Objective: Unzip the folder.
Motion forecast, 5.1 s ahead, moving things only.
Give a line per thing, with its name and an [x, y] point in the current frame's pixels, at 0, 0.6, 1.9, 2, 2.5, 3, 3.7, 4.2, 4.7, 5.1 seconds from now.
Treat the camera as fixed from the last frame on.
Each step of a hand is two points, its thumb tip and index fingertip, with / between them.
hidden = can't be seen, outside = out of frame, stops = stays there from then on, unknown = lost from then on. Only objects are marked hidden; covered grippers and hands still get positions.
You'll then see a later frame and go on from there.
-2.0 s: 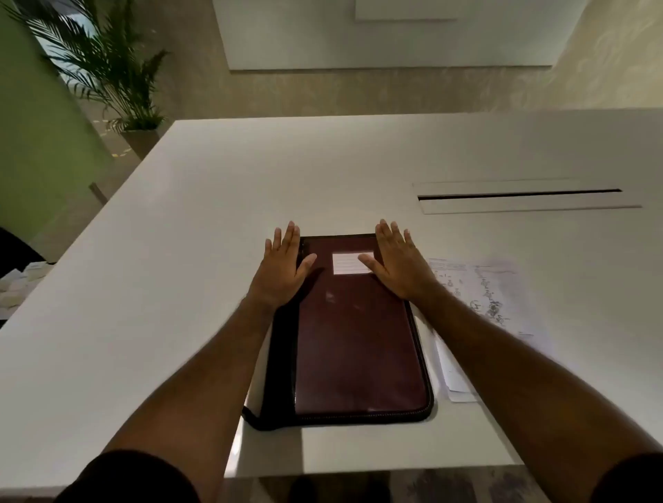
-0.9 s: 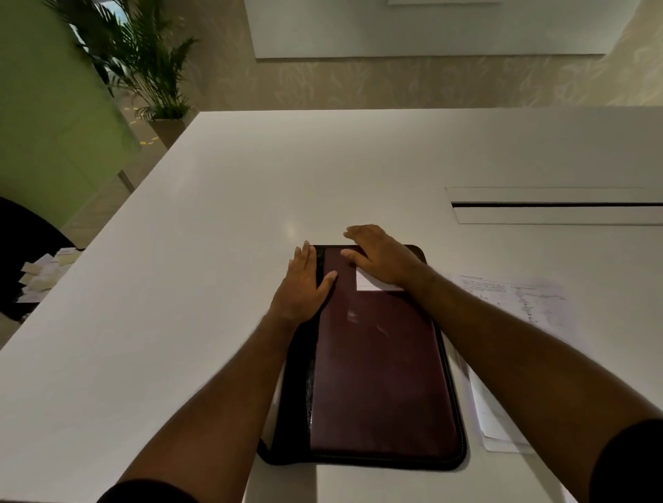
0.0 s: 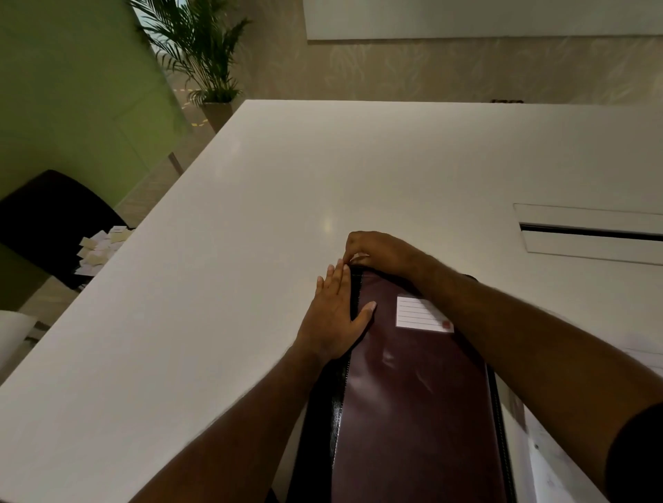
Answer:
maroon zip folder: [406, 389] [406, 389] [403, 394] [402, 394] [400, 394] [396, 393] stops
left hand: [371, 300]/[345, 262] [371, 299]/[344, 261] [349, 275]/[347, 260] [349, 275]/[347, 260] [351, 278]/[347, 262] [353, 277]/[347, 261] [457, 278]/[453, 272] [463, 281]/[457, 276] stops
right hand: [351, 262]/[346, 264] [359, 269]/[352, 267] [394, 261]/[387, 264] [401, 261]/[394, 264] [444, 267]/[440, 269] [481, 278]/[476, 279] [478, 282]/[473, 283] [492, 293]/[487, 295] [502, 313]/[494, 315] [512, 334]/[501, 337]

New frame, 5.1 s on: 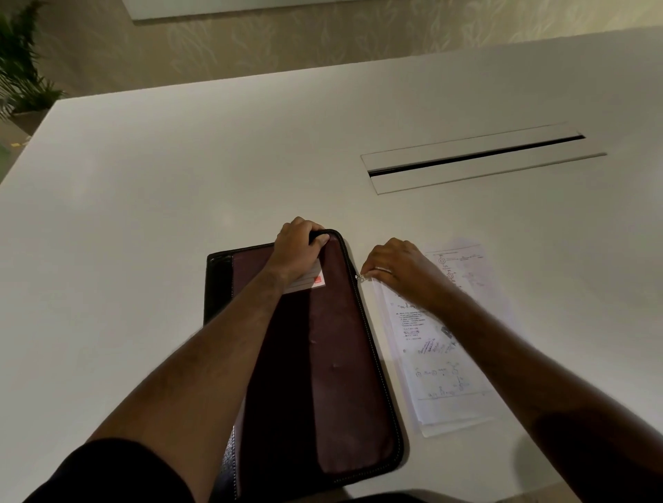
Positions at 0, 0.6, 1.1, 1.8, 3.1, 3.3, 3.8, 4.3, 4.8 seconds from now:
left hand: [325, 234]/[320, 232] [325, 235]/[320, 232] [325, 236]/[319, 232] [326, 237]/[319, 233] [394, 417]/[379, 417] [393, 473]/[378, 481] [406, 480]/[377, 477] [392, 485]/[381, 477] [363, 495]/outside
right hand: [368, 267]/[363, 273] [379, 304]/[373, 309] [392, 339]/[385, 343] [421, 410]/[415, 423] [398, 489]/[410, 496] [401, 487]/[405, 492] [404, 477]/[394, 484] [408, 468]/[376, 434] [406, 449]/[379, 431]

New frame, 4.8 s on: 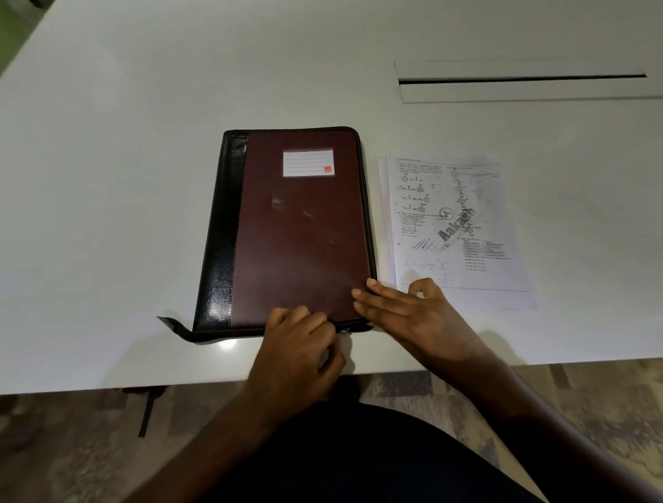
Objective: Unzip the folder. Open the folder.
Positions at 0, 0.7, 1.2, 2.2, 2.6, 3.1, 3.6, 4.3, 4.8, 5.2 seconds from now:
maroon zip folder: [289, 228] [288, 228] [290, 228] [290, 229] [289, 229] [289, 229] [289, 227] [150, 214] [160, 231] [196, 245]
left hand: [336, 338]/[323, 349] [331, 342]/[318, 355] [291, 345]/[278, 360] [163, 349]/[145, 371] [159, 304]/[153, 305] [225, 204]/[225, 197] [223, 191]/[222, 186] [19, 2]/[102, 34] outside/[9, 120] [31, 199]/[53, 188]
right hand: [382, 318]/[360, 299] [384, 314]/[361, 299] [386, 313]/[367, 295] [379, 306]/[372, 293] [373, 323]/[363, 301] [359, 216]/[379, 202] [352, 183]/[347, 193] [65, 6]/[56, 54] [12, 104]/[50, 165] [122, 161]/[167, 201]

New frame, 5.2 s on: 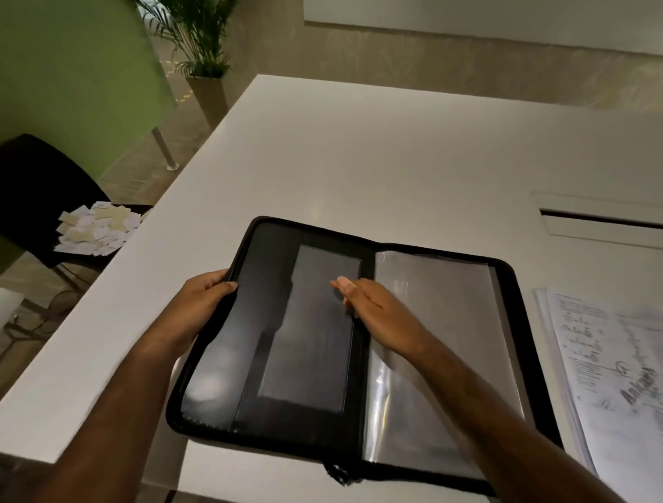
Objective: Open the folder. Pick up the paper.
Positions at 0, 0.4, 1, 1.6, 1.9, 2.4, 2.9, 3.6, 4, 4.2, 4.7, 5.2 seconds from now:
maroon zip folder: [363, 353] [370, 339] stops
stack of printed paper: [613, 384] [613, 384] [613, 384] [613, 384] [613, 384] [629, 397] [658, 382] outside outside outside outside outside
left hand: [233, 283]/[250, 275] [247, 274]/[237, 240] [494, 318]/[498, 294] [607, 351]/[584, 330] [607, 340]/[588, 332] [610, 337]/[590, 328] [626, 329]/[624, 316] outside outside outside outside outside
right hand: [344, 278]/[347, 306] [382, 283]/[366, 287] [546, 308]/[524, 305] [645, 379]/[646, 351] [645, 381]/[640, 358] [636, 380]/[640, 359] outside outside outside outside outside outside

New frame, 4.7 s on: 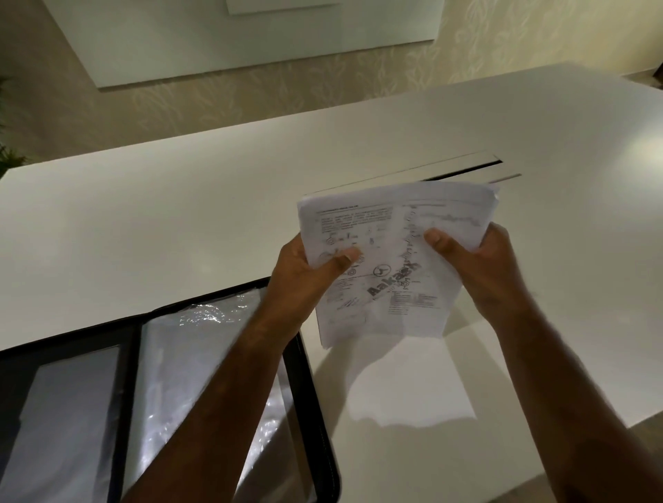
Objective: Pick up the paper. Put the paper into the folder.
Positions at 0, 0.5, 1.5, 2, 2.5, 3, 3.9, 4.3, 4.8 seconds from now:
maroon zip folder: [127, 420] [127, 420] [127, 420] [127, 420] [127, 420] [144, 442] [147, 409] [153, 378] [176, 354]
stack of printed paper: [392, 263] [391, 260] [372, 259] [307, 289] [245, 325] [206, 341] [250, 313] [279, 318] [321, 334]
left hand: [353, 249]/[349, 229] [354, 262]/[352, 247] [339, 288]/[339, 272] [219, 309]/[230, 304] [84, 377]/[90, 369] outside [35, 345]/outside [95, 290]/[67, 255] [184, 251]/[179, 204]
right hand: [431, 226]/[429, 212] [422, 239]/[421, 223] [393, 281]/[398, 276] [330, 300]/[330, 286] [270, 325]/[275, 310] [230, 343]/[235, 326] [266, 324]/[275, 306] [295, 328]/[302, 310] [340, 339]/[343, 321]

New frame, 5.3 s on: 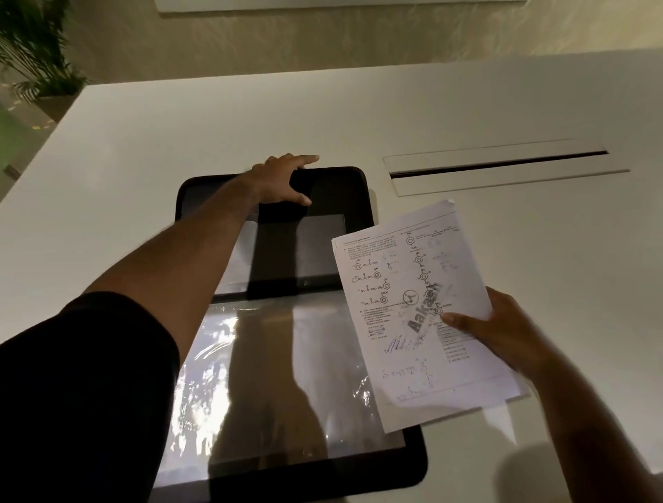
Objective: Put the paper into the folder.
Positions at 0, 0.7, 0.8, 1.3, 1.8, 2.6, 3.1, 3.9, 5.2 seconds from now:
stack of printed paper: [420, 311] [454, 310] [459, 312] [486, 330] [503, 349] [452, 352] [447, 357] [436, 346] [427, 349]
left hand: [309, 204]/[315, 156] [366, 326]/[355, 321] [373, 345]/[358, 329] [364, 343]/[360, 344] [357, 324]/[350, 330] [354, 320]/[353, 327] [352, 311]/[351, 320] [373, 323]/[361, 326] [372, 336]/[364, 343]
right hand: [446, 316]/[446, 293] [485, 316]/[479, 296] [491, 320]/[482, 297] [523, 332]/[504, 305] [523, 330]/[508, 312] [446, 327]/[429, 299] [429, 323]/[406, 304] [379, 290]/[376, 290] [406, 280]/[427, 276]

